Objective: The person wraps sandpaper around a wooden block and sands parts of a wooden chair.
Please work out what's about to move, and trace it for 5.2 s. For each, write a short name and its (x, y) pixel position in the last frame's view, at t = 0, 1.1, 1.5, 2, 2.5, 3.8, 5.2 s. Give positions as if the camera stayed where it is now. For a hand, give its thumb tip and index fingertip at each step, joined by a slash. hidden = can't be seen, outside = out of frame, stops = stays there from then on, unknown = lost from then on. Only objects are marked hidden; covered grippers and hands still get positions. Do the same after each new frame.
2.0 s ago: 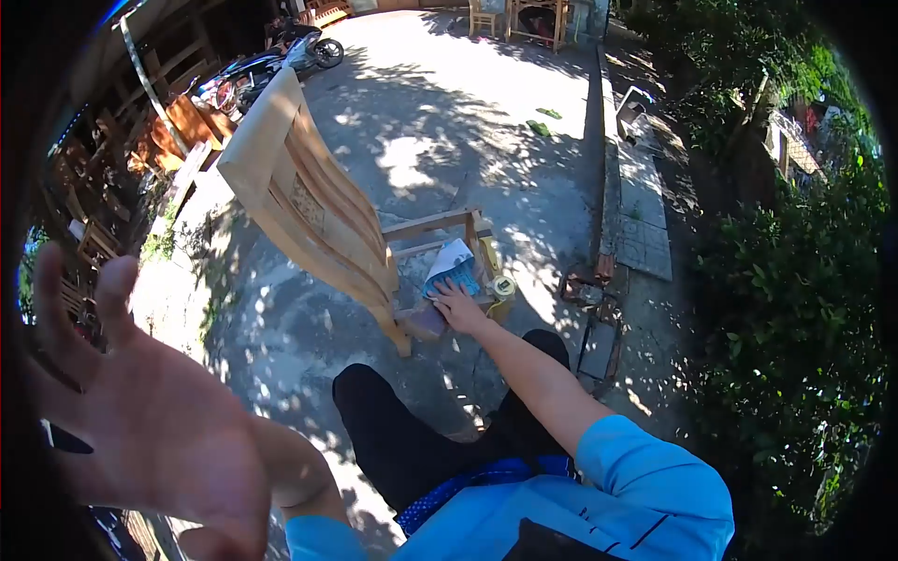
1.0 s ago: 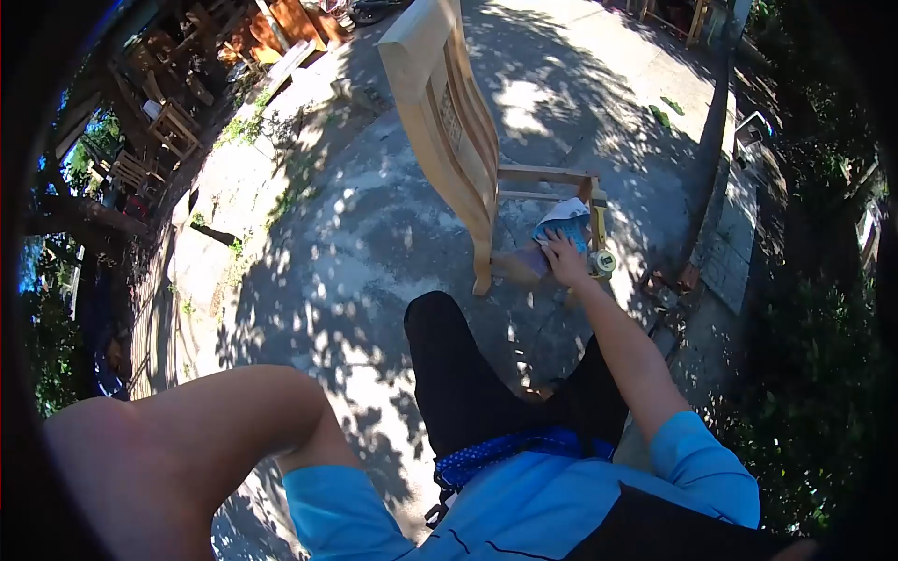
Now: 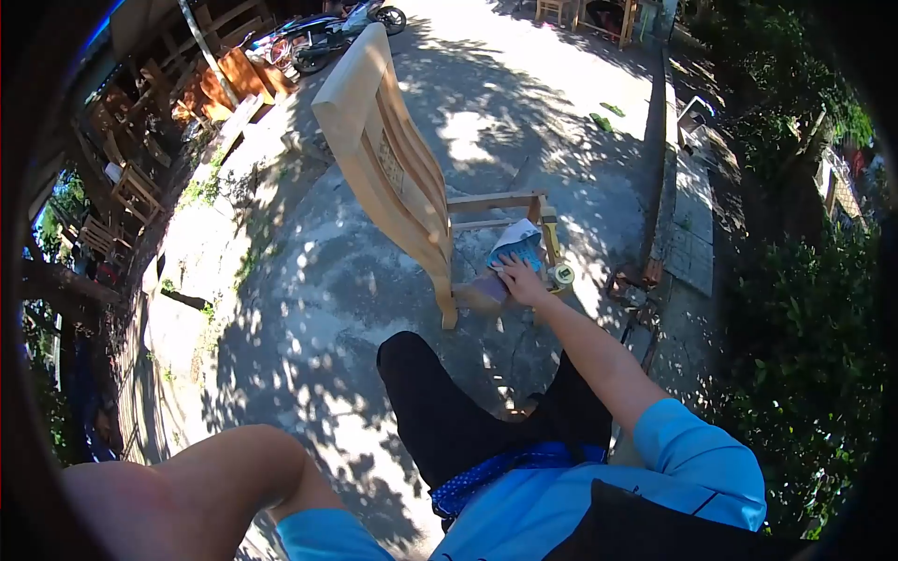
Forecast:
right hand: (502, 274)/(496, 264) (498, 275)/(491, 265) (499, 276)/(493, 268) (498, 277)/(492, 270) (499, 279)/(492, 270) (507, 286)/(499, 276) (506, 293)/(498, 283)

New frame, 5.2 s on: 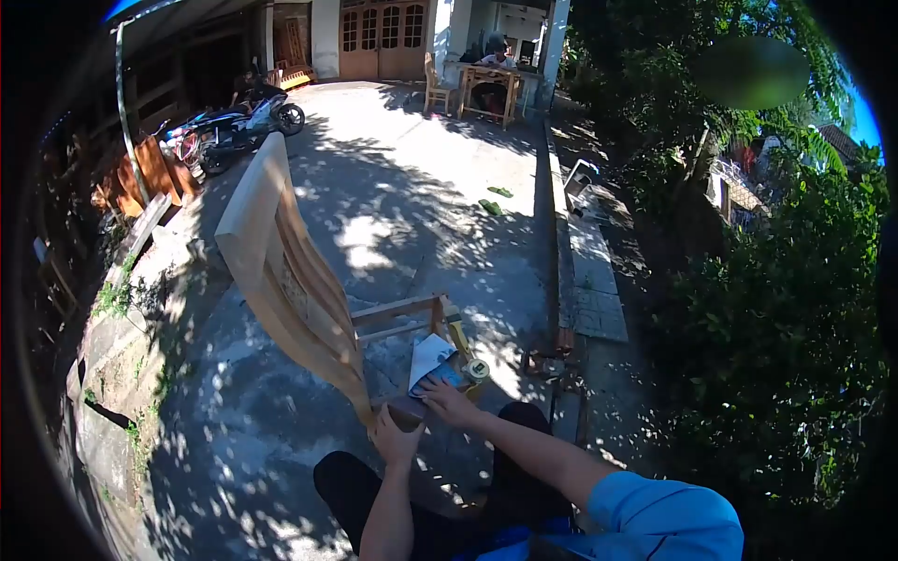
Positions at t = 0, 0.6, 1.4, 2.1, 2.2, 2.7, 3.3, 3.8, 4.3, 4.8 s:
blue and white sandpaper sheet: (435, 365) (433, 364) (426, 355) (422, 362) (430, 356) (412, 367) (417, 353) (401, 367) stops
right hand: (426, 401)/(416, 392) (425, 402)/(415, 393) (424, 391)/(414, 385) (426, 390)/(416, 382) (428, 385)/(419, 375) (413, 407)/(402, 401) (423, 384)/(415, 374) (415, 399)/(405, 389) stops

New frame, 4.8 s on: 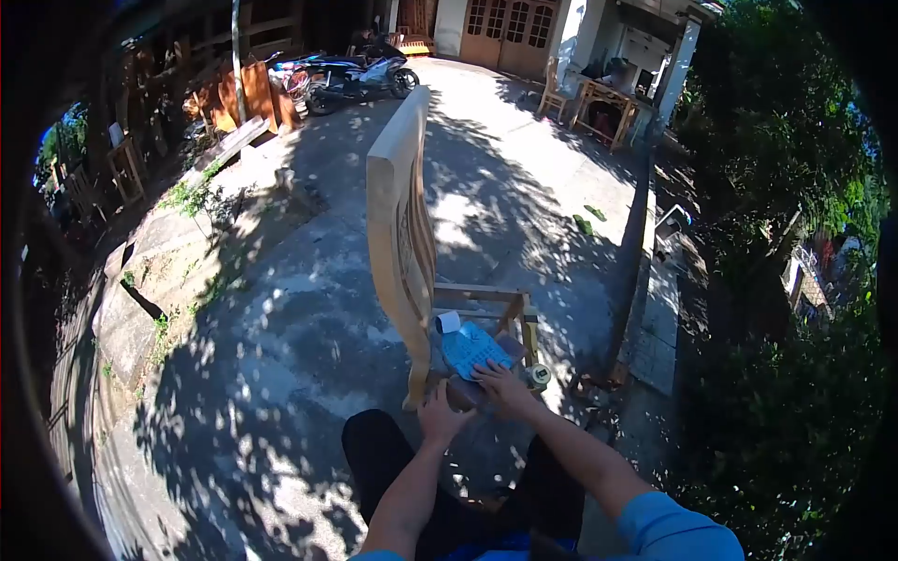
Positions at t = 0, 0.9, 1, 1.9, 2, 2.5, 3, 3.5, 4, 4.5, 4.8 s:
blue and white sandpaper sheet: (471, 349) (476, 355) (474, 351) (479, 351) (479, 352) (478, 352) (475, 353) (494, 338) (474, 345) (478, 340) (466, 347)
right hand: (484, 385)/(474, 373) (493, 372)/(488, 363) (497, 369)/(493, 360) (483, 386)/(479, 378) (487, 385)/(483, 378) (484, 386)/(480, 377) (478, 387)/(474, 379) (495, 365)/(493, 357) (482, 366)/(479, 357) (491, 360)/(486, 352) (481, 363)/(477, 355)

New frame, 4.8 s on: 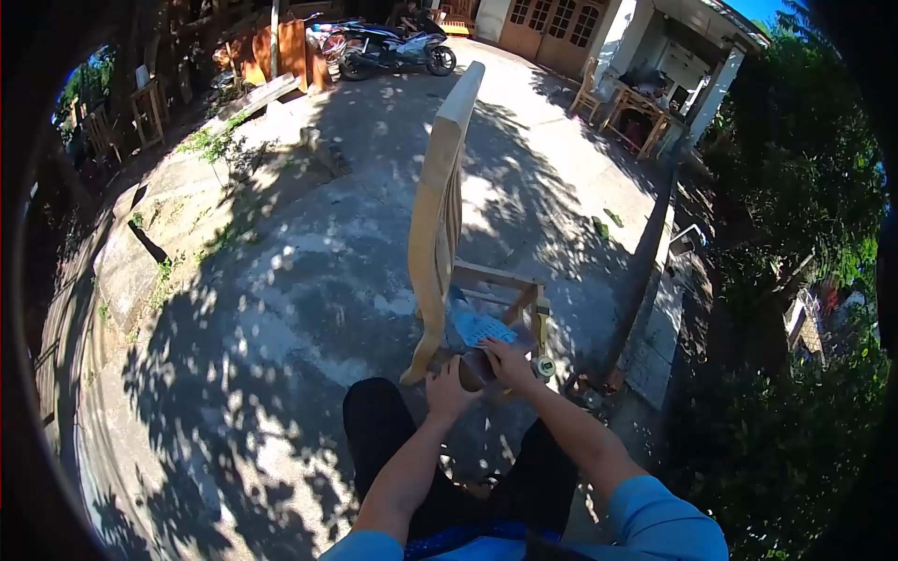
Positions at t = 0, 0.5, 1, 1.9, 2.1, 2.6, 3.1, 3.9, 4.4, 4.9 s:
blue and white sandpaper sheet: (480, 328) (498, 320) (482, 342) (473, 345) (495, 334) (483, 340) (480, 353) (483, 353) (529, 322) (501, 337)
right hand: (493, 346)/(489, 338) (511, 344)/(508, 335) (479, 373)/(476, 362) (472, 377)/(463, 360) (489, 366)/(484, 348) (491, 375)/(485, 359) (491, 391)/(481, 370) (492, 389)/(486, 372) (524, 350)/(526, 336) (502, 371)/(503, 356)

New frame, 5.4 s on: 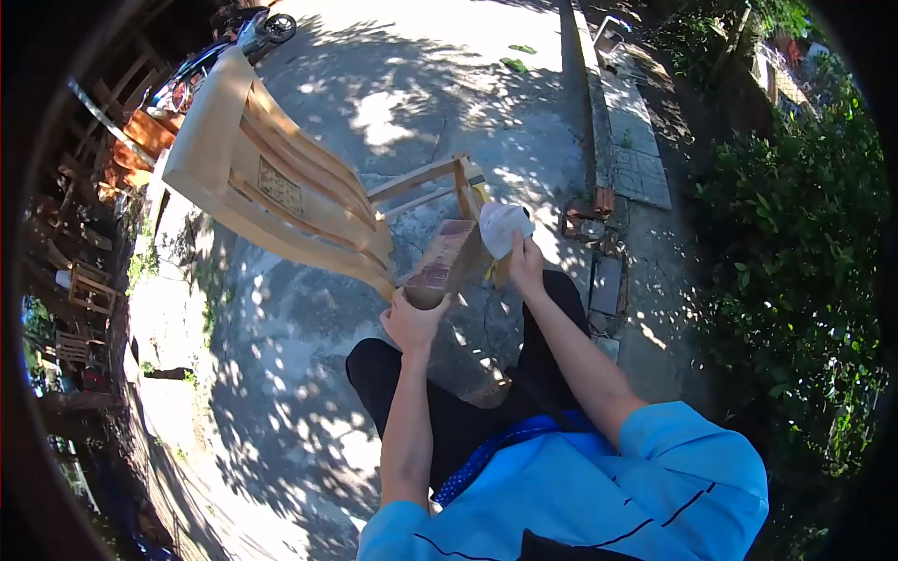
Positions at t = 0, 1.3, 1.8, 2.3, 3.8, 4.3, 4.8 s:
blue and white sandpaper sheet: (504, 227) (501, 259) (494, 258) (490, 267) (441, 221) (456, 233) (444, 223)
brown wooden block: (442, 262) (446, 294) (442, 252) (432, 233) (427, 245) (428, 254) (421, 239)
left hand: (448, 298)/(405, 289) (446, 299)/(407, 270) (446, 251)/(397, 222) (448, 228)/(402, 203) (452, 259)/(402, 231) (454, 267)/(407, 237) (441, 259)/(394, 225)
right hand: (515, 234)/(509, 246) (516, 258)/(505, 274) (508, 264)/(497, 272) (506, 266)/(496, 275) (443, 229)/(439, 231) (440, 238)/(433, 244) (435, 228)/(434, 229)

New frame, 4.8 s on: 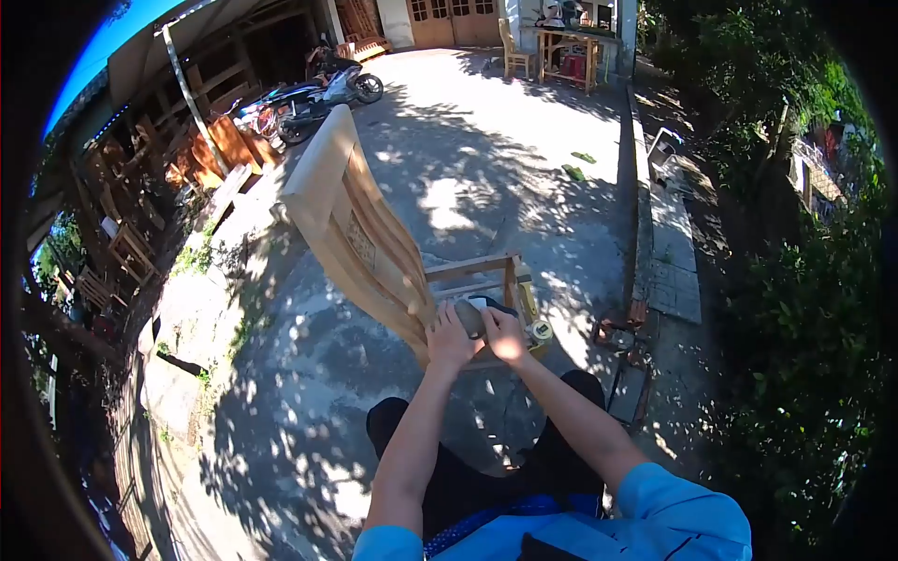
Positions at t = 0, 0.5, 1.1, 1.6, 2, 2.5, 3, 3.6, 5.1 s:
blue and white sandpaper sheet: (491, 309) (479, 305) (475, 304) (485, 301) (482, 309) (468, 310) (497, 317) (476, 318) (475, 291)
brown wooden block: (469, 318) (469, 325) (465, 323) (476, 325) (468, 324) (451, 326) (466, 325) (456, 326) (467, 319)
left hand: (482, 339)/(448, 301) (489, 344)/(449, 309) (486, 342)/(446, 309) (496, 345)/(456, 310) (489, 342)/(450, 309) (472, 340)/(430, 313) (483, 340)/(444, 308) (473, 338)/(433, 309) (482, 336)/(448, 301)
right hand: (483, 310)/(482, 312) (480, 309)/(475, 314) (475, 307)/(471, 309) (486, 306)/(477, 310) (484, 314)/(479, 318) (475, 317)/(469, 326) (486, 318)/(483, 321) (479, 318)/(473, 324) (479, 311)/(477, 312)

